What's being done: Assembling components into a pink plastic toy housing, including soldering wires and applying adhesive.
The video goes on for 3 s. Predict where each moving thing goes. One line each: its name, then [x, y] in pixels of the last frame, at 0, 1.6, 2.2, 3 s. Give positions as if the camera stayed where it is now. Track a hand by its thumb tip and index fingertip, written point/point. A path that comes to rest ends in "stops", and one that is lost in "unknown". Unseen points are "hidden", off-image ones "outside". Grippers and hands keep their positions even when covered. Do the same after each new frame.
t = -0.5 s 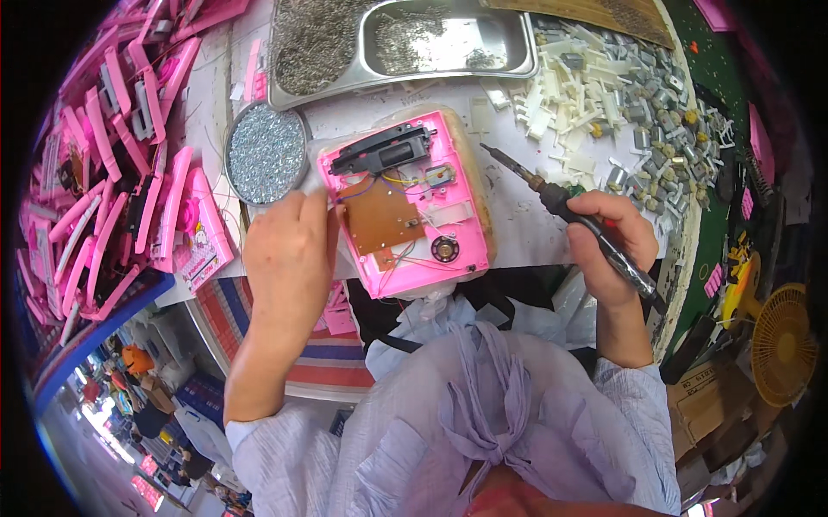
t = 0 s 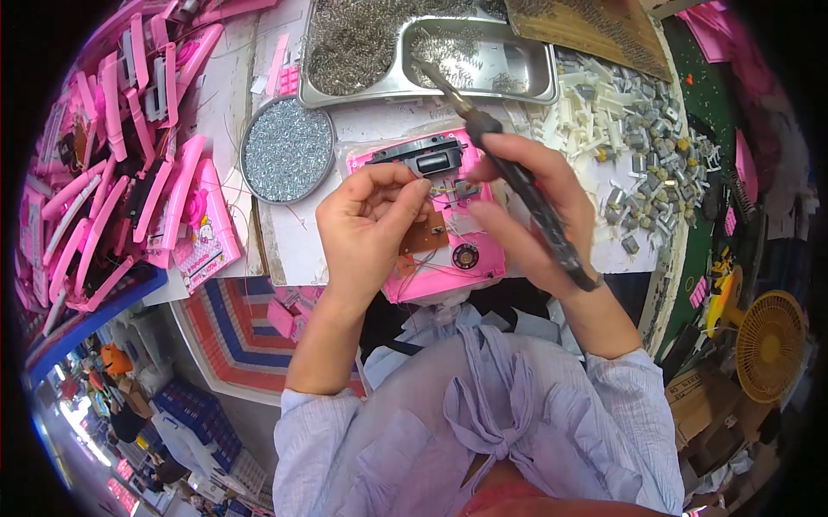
black soldering iron: [515, 174] [518, 237] [516, 240] [520, 228]
left hand: [420, 185]/[415, 171] [413, 190]/[407, 189] stops
right hand: [481, 207]/[486, 141] [505, 240]/[507, 219] [503, 240]/[498, 229] [505, 229]/[499, 213]

